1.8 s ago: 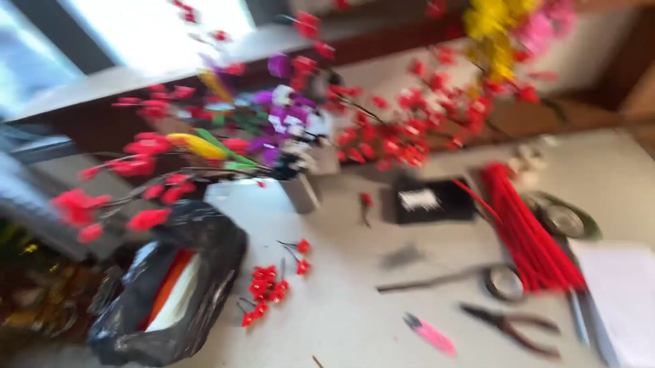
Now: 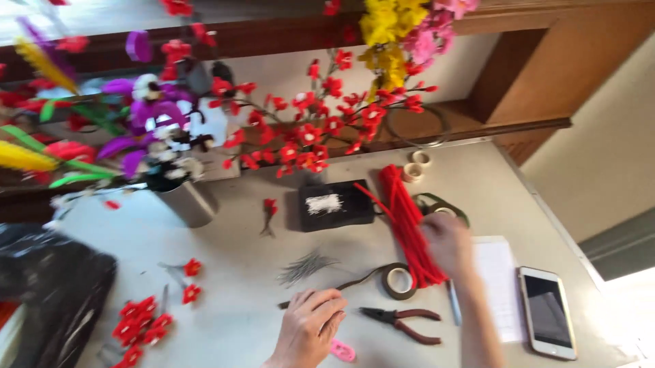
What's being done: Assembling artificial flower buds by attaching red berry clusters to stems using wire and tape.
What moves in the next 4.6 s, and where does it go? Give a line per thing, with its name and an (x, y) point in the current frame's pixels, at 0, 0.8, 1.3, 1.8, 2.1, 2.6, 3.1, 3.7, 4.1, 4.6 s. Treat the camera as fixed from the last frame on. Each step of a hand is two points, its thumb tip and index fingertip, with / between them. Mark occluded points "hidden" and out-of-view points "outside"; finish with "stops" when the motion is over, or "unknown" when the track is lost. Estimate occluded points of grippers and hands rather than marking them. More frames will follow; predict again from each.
red pipe cleaner: hidden (474, 178) (326, 279) (297, 264) (329, 274) (313, 315) (313, 341) (314, 351) (298, 323) (294, 322)
red pipe cleaner: hidden hidden (425, 341) (442, 306) (457, 308) (399, 279) stops
left hand: (346, 317)/(344, 308) (329, 283)/(326, 271) (293, 311)/(286, 282) (248, 314)/(257, 306) (267, 302)/(278, 298) (284, 317)/(289, 302) (273, 321)/(276, 308) (289, 331)/(289, 327) (295, 326)/(296, 321) (299, 331)/(301, 323)
right hand: (424, 228)/(421, 222) (445, 191)/(445, 190) (346, 276)/(335, 272) (433, 312)/(443, 311) (454, 310)/(457, 310) (319, 299)/(313, 293) (308, 326)/(308, 337) (309, 337)/(302, 334) (302, 332)/(291, 322) (303, 333)/(290, 323)

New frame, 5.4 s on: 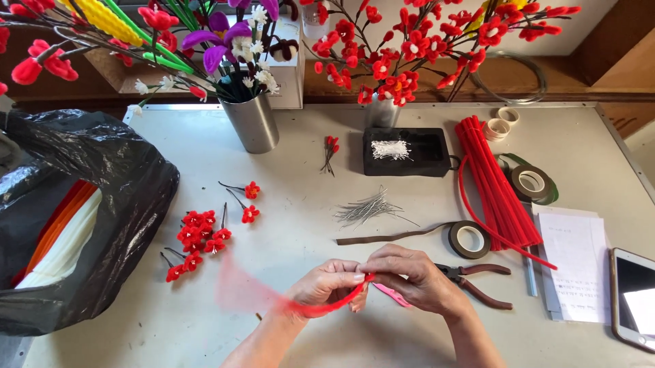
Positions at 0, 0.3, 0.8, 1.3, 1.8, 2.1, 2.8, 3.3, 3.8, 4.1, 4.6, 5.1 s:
red pipe cleaner: (307, 310) (351, 328) (363, 319) (334, 326) (363, 222) (414, 286) (370, 280) (349, 230) (348, 232) (347, 232) (377, 283) (367, 288)
left hand: (365, 279)/(362, 290) (369, 280)/(364, 287) (367, 274)/(363, 280) (369, 252)/(365, 261) (361, 230)/(363, 223) (359, 240)/(364, 239) (346, 229)/(346, 229) (350, 232)/(352, 238) (351, 239)/(352, 234) (348, 237)/(349, 236) (356, 247)/(360, 247) (360, 252)/(356, 254)
right hand: (373, 279)/(360, 266) (371, 271)/(371, 274) (375, 271)/(367, 262) (369, 245)/(375, 255) (371, 229)/(370, 233) (366, 238)/(366, 247) (365, 250)/(359, 243) (366, 242)/(354, 229) (362, 245)/(353, 231) (358, 249)/(350, 231) (364, 248)/(354, 236) (365, 247)/(363, 242)

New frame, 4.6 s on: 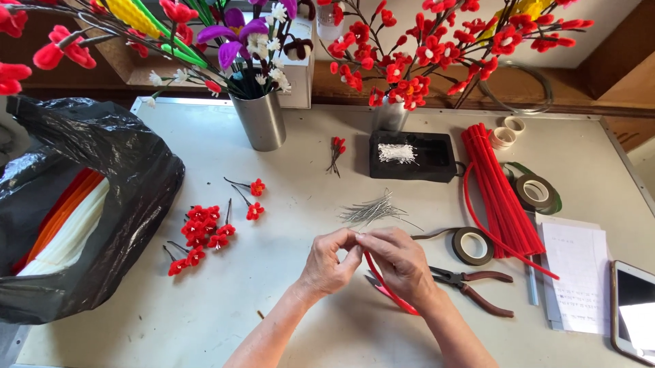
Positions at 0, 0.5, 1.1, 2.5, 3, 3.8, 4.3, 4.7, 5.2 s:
red pipe cleaner: (381, 283) (371, 288) (356, 280) (366, 247) (332, 286) (317, 297) (316, 314) (366, 245) (365, 243)
right hand: (369, 247)/(360, 236) (370, 247)/(369, 242) (375, 260)/(371, 248) (375, 248)/(375, 253) (370, 250)/(369, 240) (370, 247)/(371, 239) (375, 241)/(373, 246) (371, 241)/(369, 244) (368, 243)/(368, 244)

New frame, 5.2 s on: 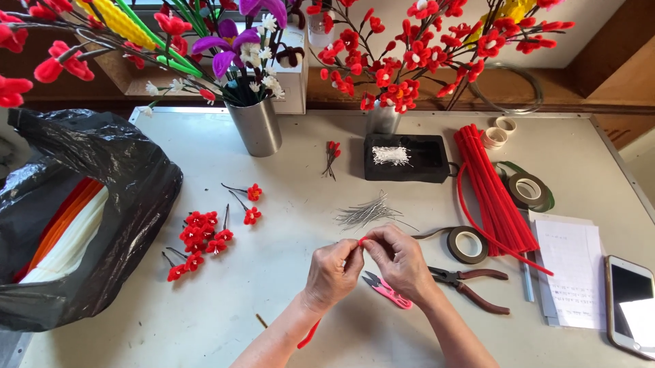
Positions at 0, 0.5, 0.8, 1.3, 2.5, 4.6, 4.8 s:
red pipe cleaner: (362, 243) (340, 296) (343, 297) (363, 273) (350, 237) (351, 240) (355, 241)
left hand: (357, 248)/(356, 256) (366, 250)/(373, 246) (366, 259)/(364, 253) (346, 231)/(346, 229) (352, 244)/(349, 238) (351, 239)/(355, 239) (356, 241)/(356, 241)
right hand: (365, 244)/(365, 245) (371, 243)/(369, 248) (364, 249)/(358, 252) (356, 253)/(355, 252) (371, 249)/(353, 238) (364, 248)/(362, 238) (367, 249)/(362, 244)

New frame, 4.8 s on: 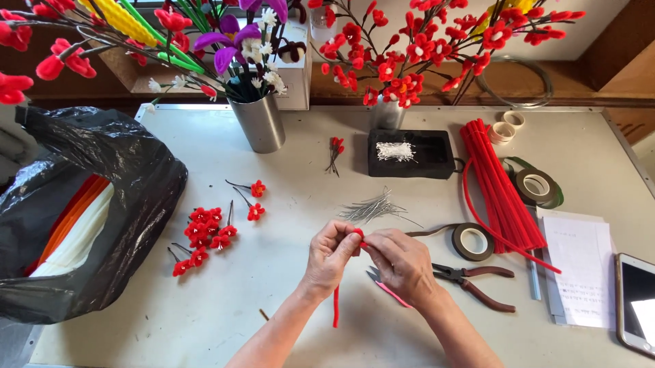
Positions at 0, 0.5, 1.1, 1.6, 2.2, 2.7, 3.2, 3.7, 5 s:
red pipe cleaner: (357, 237) (366, 244) (346, 271) (331, 302) (368, 240) (366, 242) (361, 277) (356, 232) (354, 235)
left hand: (358, 237)/(358, 237) (358, 248)/(365, 249) (362, 242)/(363, 239) (368, 251)/(371, 249) (367, 248)/(370, 249) (366, 247)/(369, 252) (370, 260)/(373, 249) (354, 226)/(355, 226) (362, 241)/(358, 233)
right hand: (368, 245)/(363, 240) (372, 245)/(371, 254) (368, 244)/(366, 238) (373, 245)/(372, 237) (374, 240)/(377, 246) (373, 243)/(371, 244) (372, 249)/(370, 256) (365, 246)/(365, 243) (371, 246)/(355, 235)

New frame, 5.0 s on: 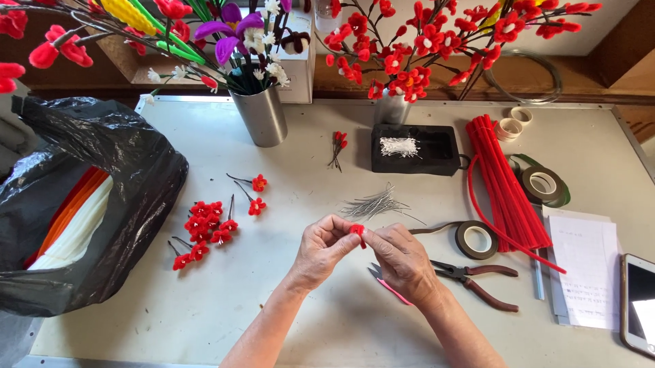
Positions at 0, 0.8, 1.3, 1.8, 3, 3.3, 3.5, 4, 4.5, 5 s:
red pipe cleaner: (357, 232) (355, 233) (362, 243) (367, 241) (368, 237) (360, 233) (359, 235) (371, 236) stops
left hand: (364, 238)/(361, 230) (359, 240)/(354, 235) (356, 239)/(356, 237) (364, 239)/(362, 244) (365, 243)/(370, 245) (356, 230)/(359, 233) (358, 229)/(360, 232) (364, 242)/(367, 238) stops
right hand: (374, 244)/(358, 232) (371, 249)/(359, 231) (369, 250)/(360, 237) (375, 243)/(368, 242) (371, 244)/(371, 246) (363, 243)/(368, 227) (365, 242)/(361, 233) (375, 243)/(372, 247) (373, 239)/(370, 244) (376, 239)/(374, 241)

